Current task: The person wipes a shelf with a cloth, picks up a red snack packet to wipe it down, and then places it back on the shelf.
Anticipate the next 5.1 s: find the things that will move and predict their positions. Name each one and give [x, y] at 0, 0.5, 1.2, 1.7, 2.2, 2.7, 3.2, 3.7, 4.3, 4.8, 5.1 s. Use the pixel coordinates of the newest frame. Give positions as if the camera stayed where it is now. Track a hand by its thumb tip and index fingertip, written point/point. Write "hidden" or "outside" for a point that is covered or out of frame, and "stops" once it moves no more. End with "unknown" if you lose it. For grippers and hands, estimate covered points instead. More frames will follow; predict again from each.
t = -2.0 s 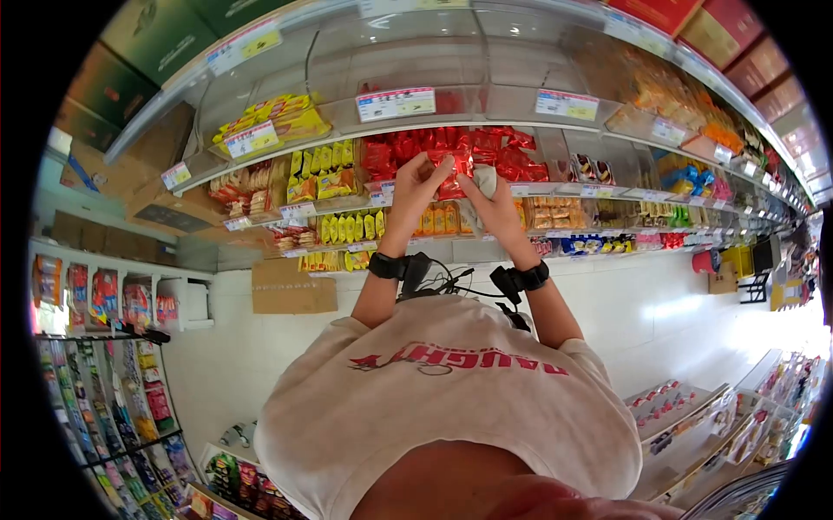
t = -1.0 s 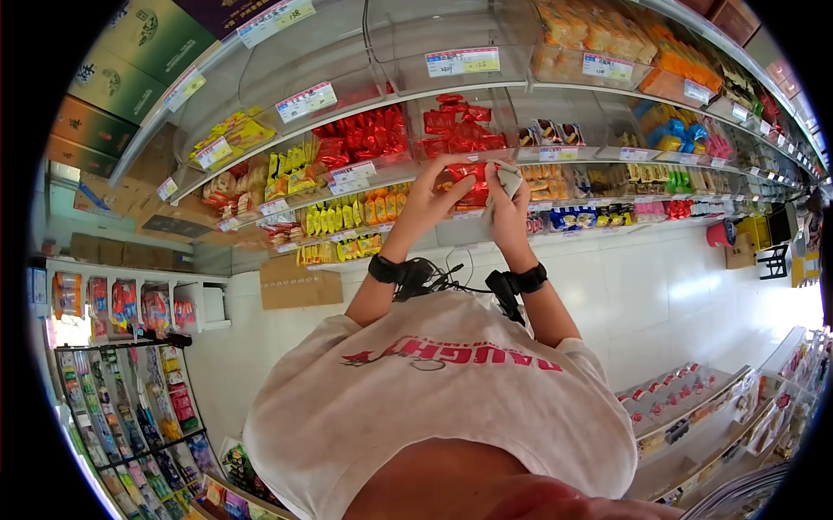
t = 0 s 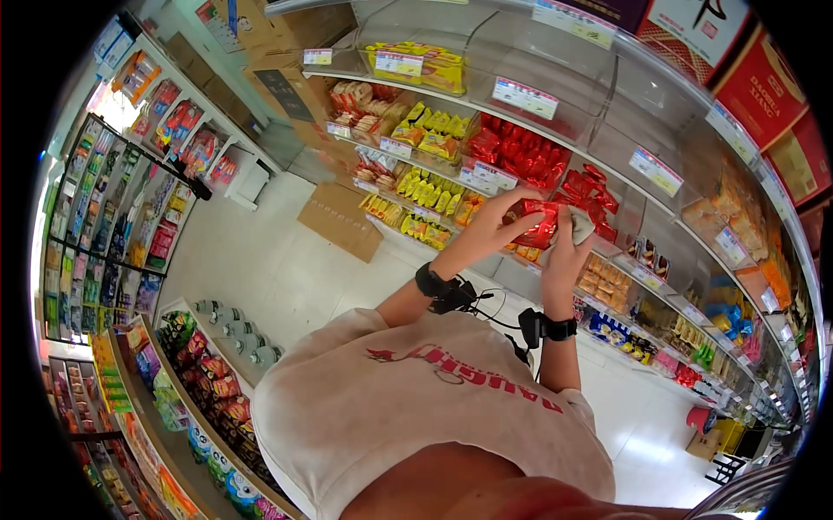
grey cloth: [578, 226] [547, 212] [548, 203] [532, 213] [473, 211] [482, 229] [579, 294] [619, 339] [608, 319] [584, 300] [584, 289]
red snack packet: [535, 222] [528, 181] [526, 207] [492, 198] [462, 189] [476, 250] [557, 279] [600, 317] [610, 295] [600, 261] [580, 266]
left hand: [536, 218]/[538, 198] [522, 197]/[515, 165] [520, 200]/[526, 194] [485, 189]/[491, 188] [452, 192]/[467, 193] [480, 238]/[492, 245] [564, 260]/[575, 255] [607, 288]/[592, 314] [612, 283]/[613, 295] [605, 274]/[598, 274] [582, 256]/[576, 257]
right hand: [564, 209]/[561, 209] [536, 194]/[545, 179] [570, 200]/[550, 182] [513, 199]/[524, 191] [468, 217]/[473, 183] [488, 243]/[493, 231] [569, 280]/[566, 269] [610, 328]/[621, 314] [602, 320]/[628, 297] [569, 297]/[621, 262] [570, 284]/[586, 265]

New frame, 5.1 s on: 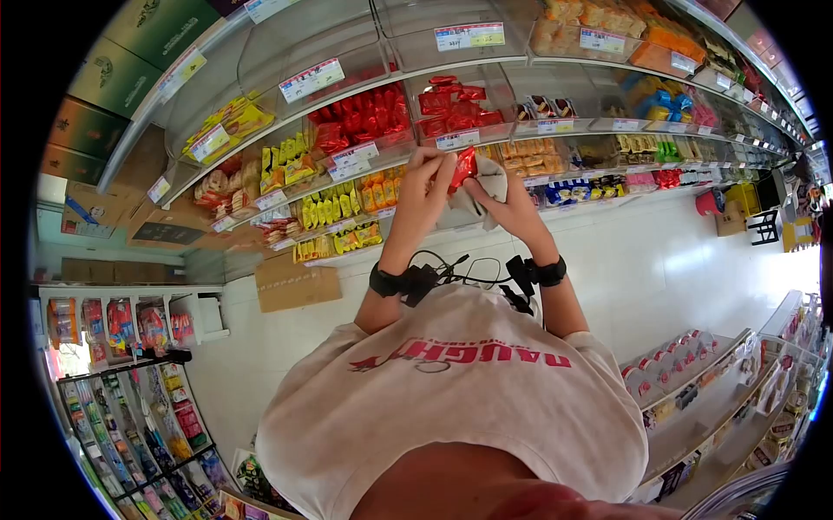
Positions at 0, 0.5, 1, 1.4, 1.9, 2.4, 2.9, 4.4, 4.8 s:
grey cloth: [485, 185] [489, 165] [473, 177] [493, 169] [514, 166] [499, 169] [474, 156] [472, 117] [468, 122]
red snack packet: [462, 169] [439, 170] [436, 157] [454, 154] [473, 174] [461, 181] [439, 187] [455, 105] [459, 104]
left hand: [453, 160]/[455, 164] [427, 162]/[431, 160] [431, 164]/[431, 150] [456, 163]/[451, 145] [480, 172]/[470, 150] [464, 186]/[462, 173] [428, 184]/[430, 179] [455, 110]/[454, 109] [456, 112]/[450, 106]
right hand: [467, 192]/[471, 163] [473, 157]/[477, 142] [452, 164]/[459, 157] [479, 160]/[479, 157] [499, 155]/[497, 152] [483, 156]/[481, 152] [459, 150]/[461, 139] [472, 124]/[471, 97] [467, 128]/[465, 110]

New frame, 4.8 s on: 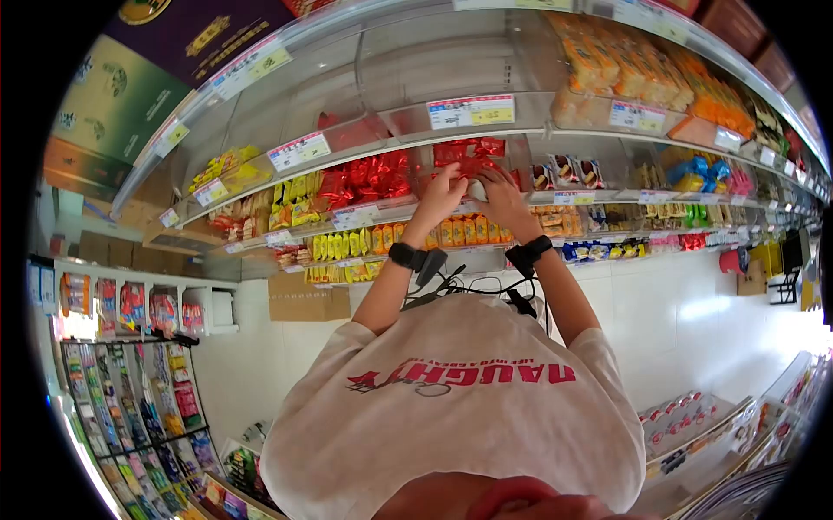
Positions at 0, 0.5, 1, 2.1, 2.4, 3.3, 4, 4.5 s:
grey cloth: [476, 190] [423, 184] [371, 209] [363, 242] [361, 256] [425, 263] [452, 258] [432, 266]
red snack packet: hidden hidden [356, 183] [336, 237] [329, 236] [389, 265] [413, 277] [392, 263]
left hand: [463, 179]/[459, 168] [370, 182]/[364, 179] [362, 174]/[359, 175] [331, 242]/[328, 228] [320, 249]/[310, 233] [387, 263]/[385, 255] [401, 269]/[400, 269] [376, 253]/[384, 234]
right hand: [474, 197]/[475, 175] [416, 172]/[404, 173] [355, 211]/[357, 192] [354, 227]/[355, 223] [342, 243]/[348, 238] [402, 252]/[407, 238] [429, 254]/[428, 250] [411, 273]/[419, 249]

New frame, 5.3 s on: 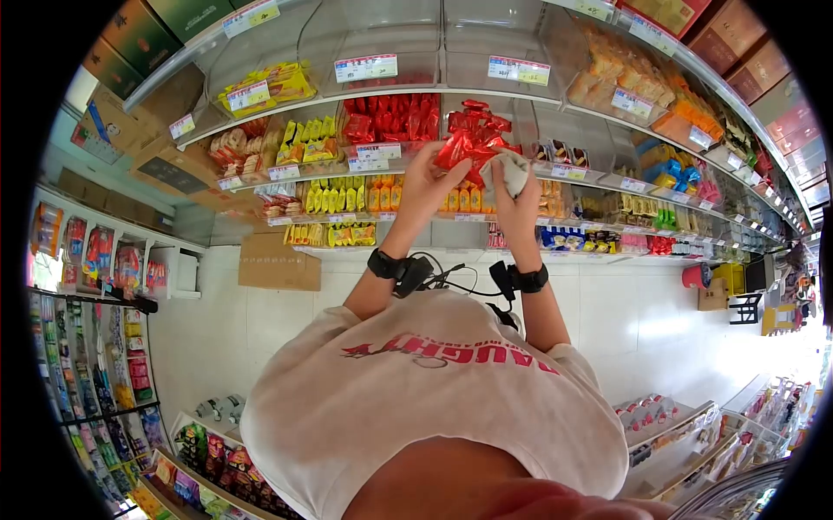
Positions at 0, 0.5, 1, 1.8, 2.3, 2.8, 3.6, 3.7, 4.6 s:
grey cloth: [508, 172] [525, 189] [530, 195] [435, 194] [385, 209] [412, 216] [538, 226] [526, 225] [439, 178]
red snack packet: [463, 151] [492, 163] [500, 192] [405, 202] [361, 211] [380, 203] [509, 234] [499, 220] [403, 180]
left hand: [464, 160]/[459, 145] [494, 166]/[486, 162] [492, 194]/[477, 172] [398, 201]/[399, 189] [356, 214]/[354, 204] [393, 206]/[393, 194] [514, 223]/[511, 219] [508, 212]/[504, 209] [395, 170]/[399, 173]
right hand: [495, 164]/[498, 158] [519, 180]/[517, 174] [521, 191]/[516, 189] [419, 185]/[417, 185] [368, 204]/[377, 202] [397, 216]/[398, 202] [529, 221]/[527, 214] [520, 218]/[519, 209] [425, 173]/[430, 167]

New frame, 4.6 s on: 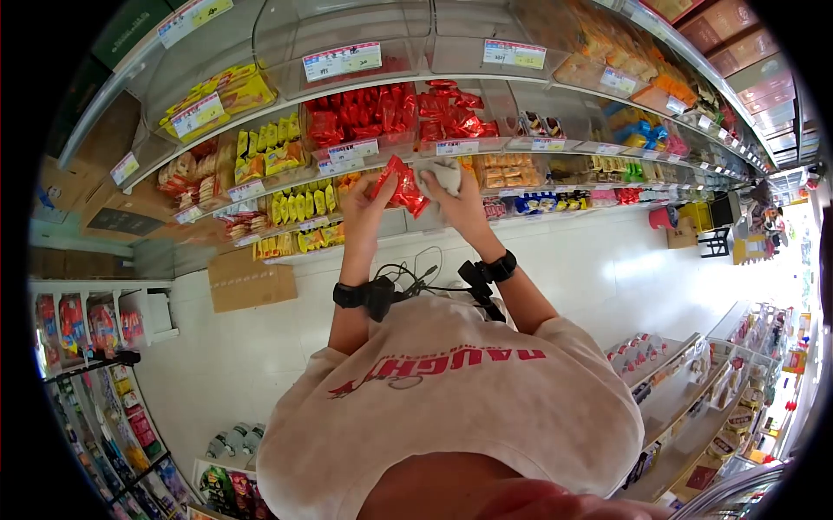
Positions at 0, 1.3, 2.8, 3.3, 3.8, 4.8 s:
grey cloth: [441, 178] [476, 119] [394, 148] [417, 131] [387, 178] [499, 162]
red snack packet: [401, 186] [453, 108] hidden hidden hidden hidden
red snack packet: hidden hidden [372, 119] [383, 119] [356, 165] [445, 161]
left hand: [392, 177]/[394, 177] [461, 120]/[461, 111] [376, 114]/[375, 117] [376, 133]/[362, 115] [350, 182]/[343, 160] [427, 163]/[432, 153]
right hand: [426, 175]/[428, 167] [477, 130]/[478, 106] [389, 154]/[387, 121] [413, 117]/[403, 122] [374, 176]/[374, 169] [488, 149]/[482, 144]

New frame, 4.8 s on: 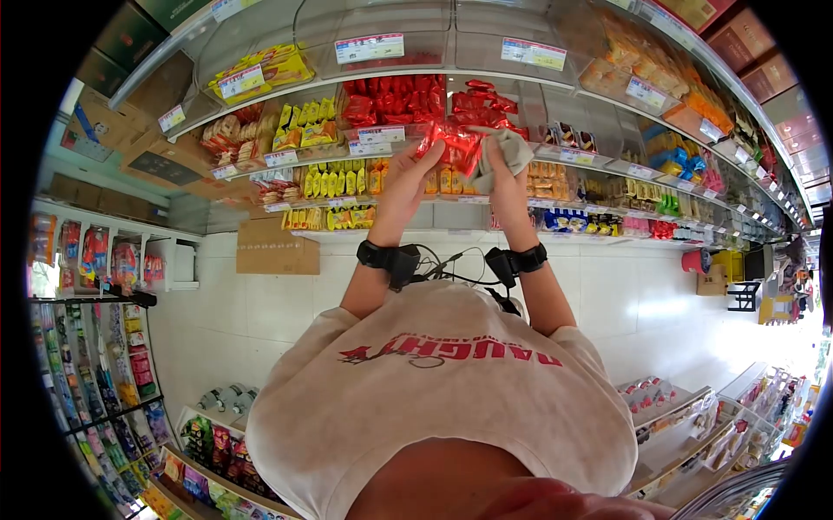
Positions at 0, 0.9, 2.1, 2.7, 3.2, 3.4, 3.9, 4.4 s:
grey cloth: [505, 153] [591, 184] [463, 183] [436, 192] [432, 191] [444, 185] [454, 184] [453, 189]
red snack packet: [453, 147] [555, 192] [430, 193] [406, 190] [398, 192] [402, 193] [421, 203] [421, 197]
left hand: [434, 147]/[442, 139] [561, 191]/[553, 172] [429, 182]/[430, 174] [402, 180]/[405, 170] [377, 174]/[384, 179] [396, 179]/[398, 173] [421, 195]/[422, 185] [418, 193]/[419, 181]
right hand: [494, 139]/[491, 135] [580, 173]/[576, 162] [453, 174]/[449, 165] [418, 185]/[421, 179] [416, 187]/[414, 183] [424, 177]/[424, 175] [435, 177]/[436, 173] [437, 183]/[437, 179]

